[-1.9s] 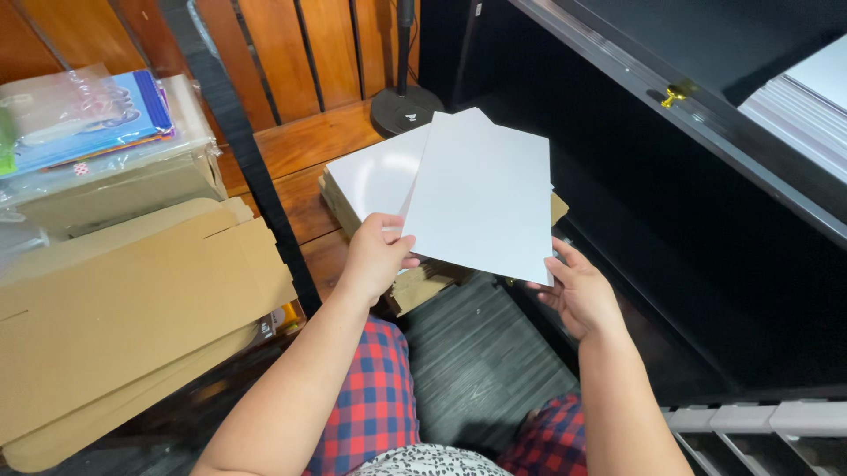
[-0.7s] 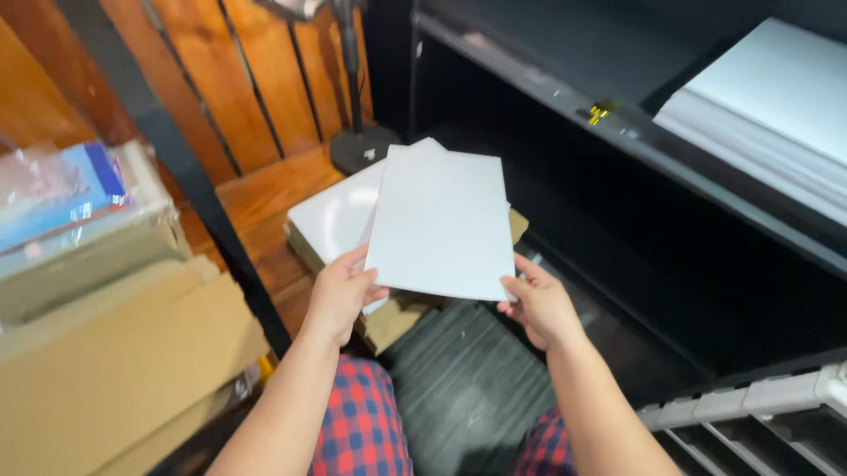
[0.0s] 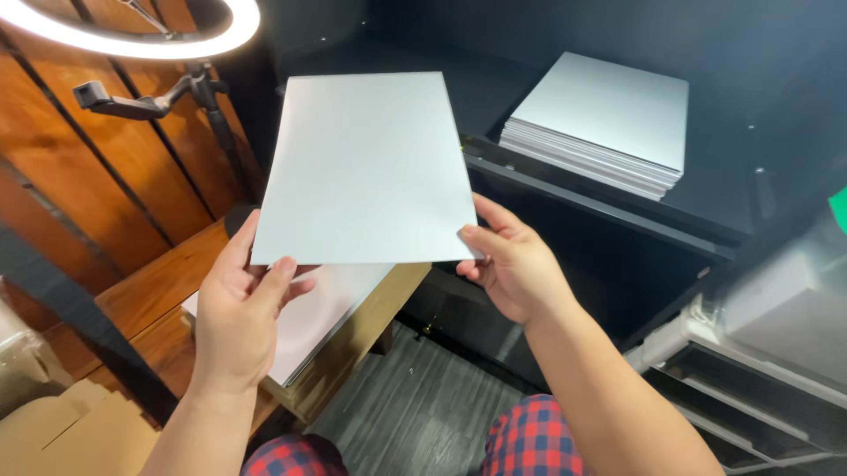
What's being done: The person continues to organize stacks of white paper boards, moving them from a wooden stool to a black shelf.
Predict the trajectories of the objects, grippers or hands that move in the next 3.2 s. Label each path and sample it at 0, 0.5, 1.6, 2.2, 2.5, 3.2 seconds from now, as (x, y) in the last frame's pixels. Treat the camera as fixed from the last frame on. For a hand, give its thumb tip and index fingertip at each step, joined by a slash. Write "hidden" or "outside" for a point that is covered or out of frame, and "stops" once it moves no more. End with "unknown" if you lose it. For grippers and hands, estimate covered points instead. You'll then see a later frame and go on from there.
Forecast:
white paper board: (365, 165) (544, 102) (654, 92) (648, 98) stops
left hand: (289, 267)/(260, 220) (435, 158)/(418, 130) (542, 108)/(530, 89) (541, 110)/(533, 92) (540, 116)/(532, 99) (527, 122)/(518, 109)
right hand: (464, 238)/(454, 200) (604, 177)/(610, 150) (677, 137)/(686, 126) (673, 147)/(681, 135) (674, 149)/(682, 137) (662, 163)/(682, 150)

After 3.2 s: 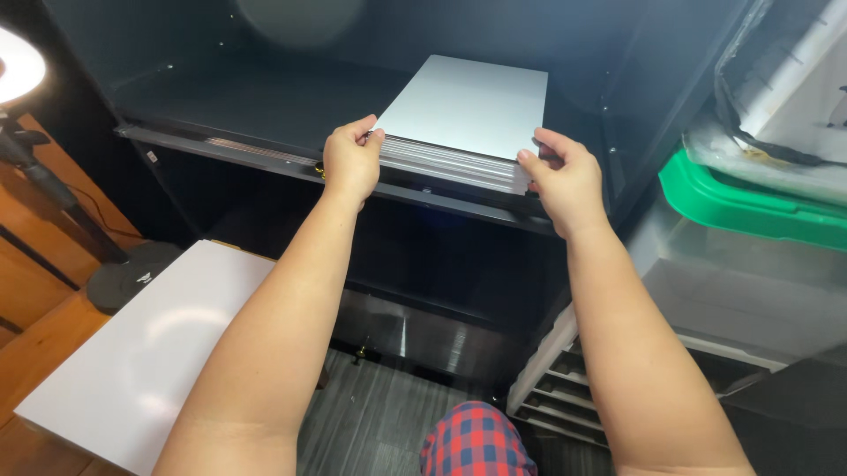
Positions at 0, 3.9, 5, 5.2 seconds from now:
white paper board: (472, 103) (410, 115) stops
left hand: (384, 133)/(376, 120) outside (90, 405)/(6, 401) (77, 402)/(15, 395)
right hand: (522, 158)/(541, 142) (407, 329)/(411, 306) (212, 399)/(222, 371) (212, 398)/(223, 371)

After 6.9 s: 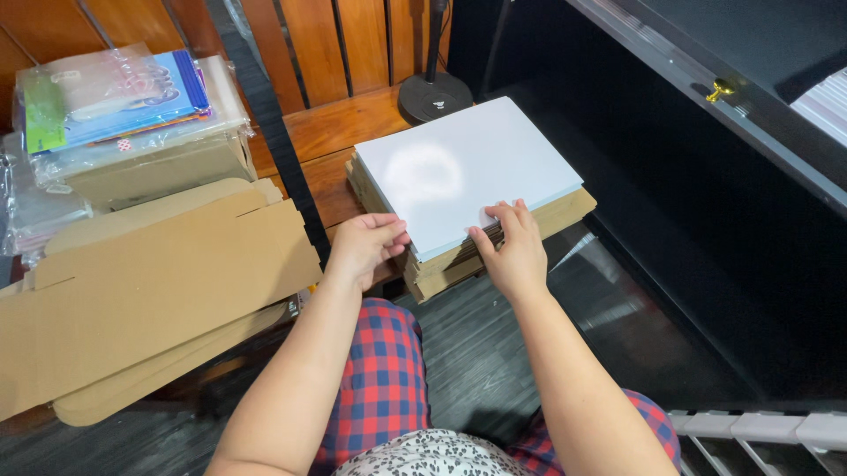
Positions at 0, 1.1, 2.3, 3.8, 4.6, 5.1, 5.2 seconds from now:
white paper board: (464, 172) (469, 165) (500, 190) (510, 186) (823, 65) outside outside
left hand: (406, 230)/(400, 227) (424, 236)/(416, 236) (404, 219)/(394, 211) (430, 228)/(422, 198) (645, 132)/(645, 63) outside/(844, 21) outside
right hand: (470, 238)/(489, 224) (429, 235)/(424, 255) (539, 280)/(541, 282) (552, 269)/(573, 243) outside outside outside

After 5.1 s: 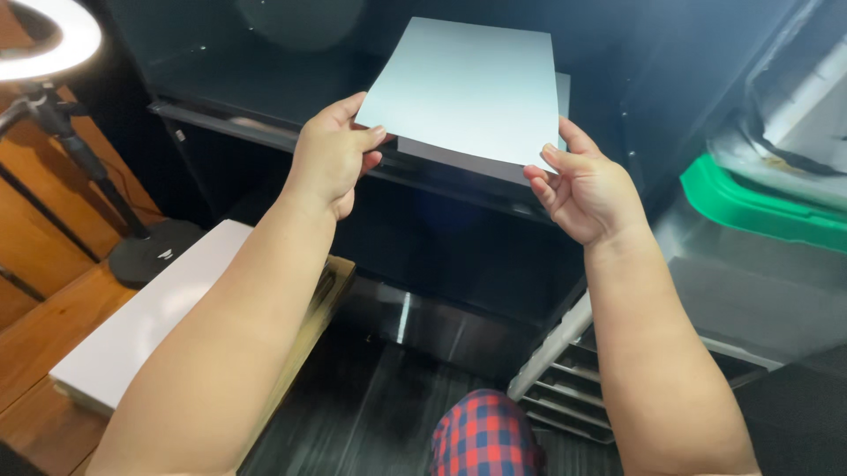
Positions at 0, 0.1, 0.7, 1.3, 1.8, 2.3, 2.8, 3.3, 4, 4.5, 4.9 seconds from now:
white paper board: (470, 90) (486, 85) (507, 89) (504, 100) (501, 102) (499, 103) (491, 105) stops
left hand: (384, 139)/(364, 106) (403, 127)/(385, 98) (432, 118)/(418, 95) (437, 123)/(423, 101) (435, 128)/(421, 108) (433, 128)/(417, 110) (440, 171)/(446, 127) (447, 224)/(435, 163) (167, 415)/(137, 398) (177, 421)/(136, 403) (176, 419)/(132, 402)
right hand: (548, 155)/(552, 125) (556, 147)/(563, 120) (562, 133)/(575, 114) (560, 138)/(575, 119) (557, 142)/(571, 129) (560, 148)/(573, 139) (535, 189)/(539, 158) (520, 201)/(538, 160) (370, 282)/(362, 272) (247, 390)/(240, 358) (253, 391)/(241, 357)

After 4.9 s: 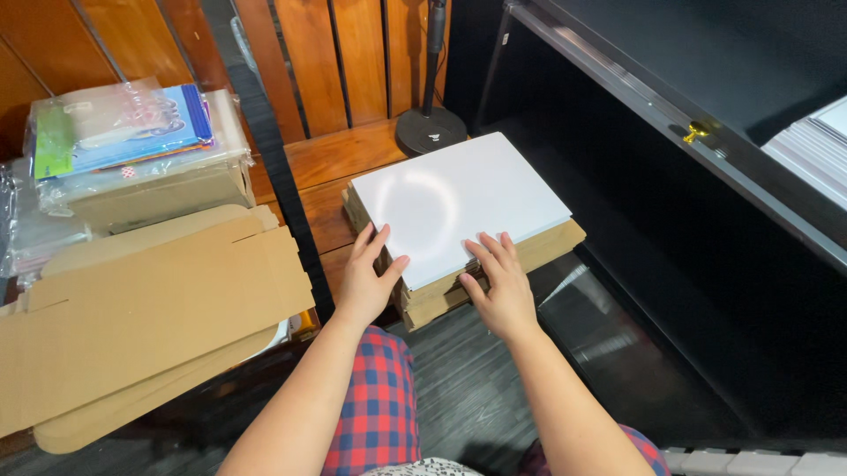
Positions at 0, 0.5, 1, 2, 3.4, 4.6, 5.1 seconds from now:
left hand: (409, 266)/(388, 234) (409, 266)/(387, 236) (407, 268)/(387, 237) (376, 201)/(365, 172) (370, 197)/(368, 171) (363, 188)/(367, 173) (367, 177)/(362, 173)

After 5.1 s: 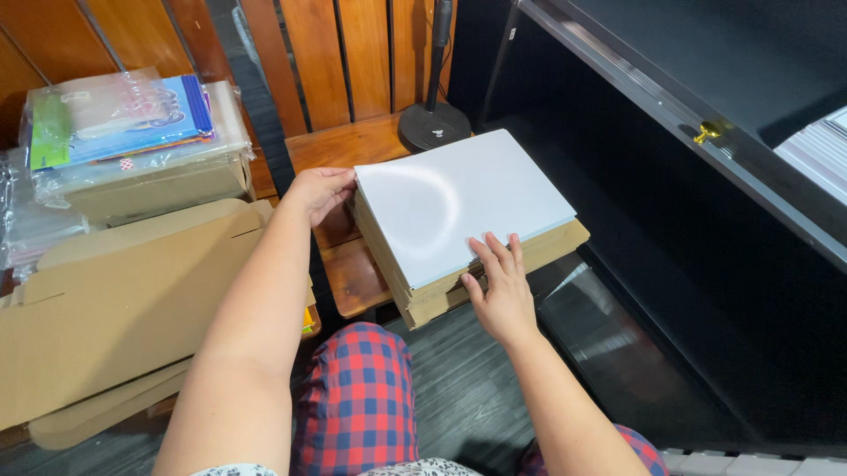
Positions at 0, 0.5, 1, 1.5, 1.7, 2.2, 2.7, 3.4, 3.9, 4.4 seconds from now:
white paper board: (464, 202) (464, 201) (462, 194) (460, 196) (461, 199) (471, 212) (493, 218) (506, 216) stops
left hand: (368, 173)/(363, 169) (372, 191)/(372, 188) (409, 240)/(408, 234) (409, 237)/(408, 231) (404, 235)/(400, 228) (394, 233)/(382, 226) (411, 253)/(401, 234) (431, 267)/(427, 245) stops
right hand: (464, 284)/(473, 250) (465, 283)/(473, 250) (458, 275)/(451, 278) (424, 254)/(430, 272) (428, 261)/(431, 276) (470, 298)/(469, 307) (534, 301)/(538, 309) (579, 278)/(589, 274) (563, 284)/(561, 280) (560, 286)/(566, 274)

